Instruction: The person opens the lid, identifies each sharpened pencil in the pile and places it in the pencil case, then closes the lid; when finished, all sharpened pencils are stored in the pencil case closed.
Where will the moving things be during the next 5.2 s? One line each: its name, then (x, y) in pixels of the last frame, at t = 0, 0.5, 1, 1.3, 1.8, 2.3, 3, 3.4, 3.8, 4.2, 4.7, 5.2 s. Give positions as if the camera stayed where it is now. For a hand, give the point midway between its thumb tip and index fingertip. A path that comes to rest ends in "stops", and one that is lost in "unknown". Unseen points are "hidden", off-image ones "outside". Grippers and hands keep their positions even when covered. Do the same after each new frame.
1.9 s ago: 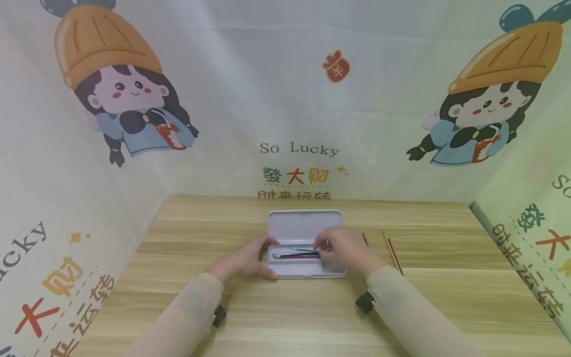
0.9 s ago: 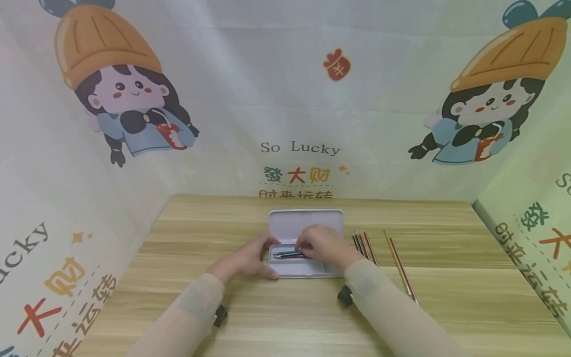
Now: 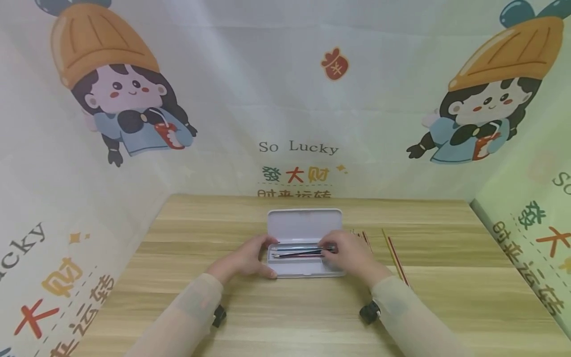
dark striped pencil: (366, 267) (366, 267) (366, 267) (366, 267) (366, 267) (365, 264) (366, 262) (368, 258) (369, 255) (369, 255) (362, 255) (329, 252)
right hand: (312, 245) (331, 243) (344, 248) (347, 248) (350, 247) (348, 246) (349, 245) (349, 244) (350, 241) (351, 244) (345, 248) (322, 252)

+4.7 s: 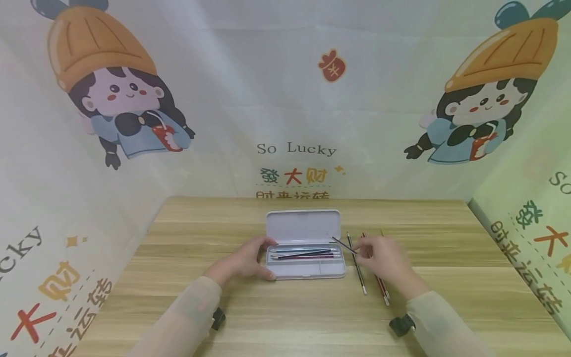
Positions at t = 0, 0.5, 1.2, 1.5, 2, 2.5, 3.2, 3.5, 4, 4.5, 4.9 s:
dark striped pencil: (360, 256) (328, 253) (306, 254) stops
right hand: (344, 248) (321, 253) (296, 251) (295, 250) (304, 251) (322, 251) (338, 247) stops

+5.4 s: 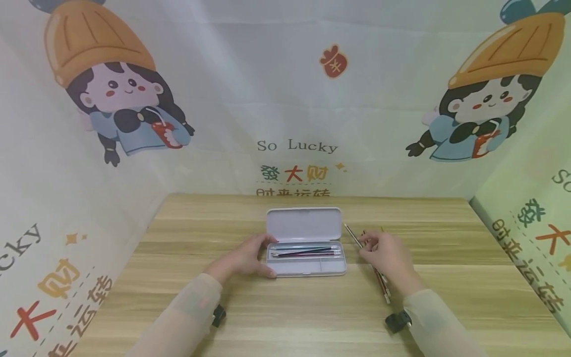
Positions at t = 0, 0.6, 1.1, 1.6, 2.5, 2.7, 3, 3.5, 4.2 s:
dark striped pencil: (365, 253) (368, 255) (344, 257) (317, 252) (303, 250) stops
right hand: (349, 242) (351, 247) (327, 251) (308, 248) (297, 243) (303, 232) (314, 213) (322, 212) (325, 225)

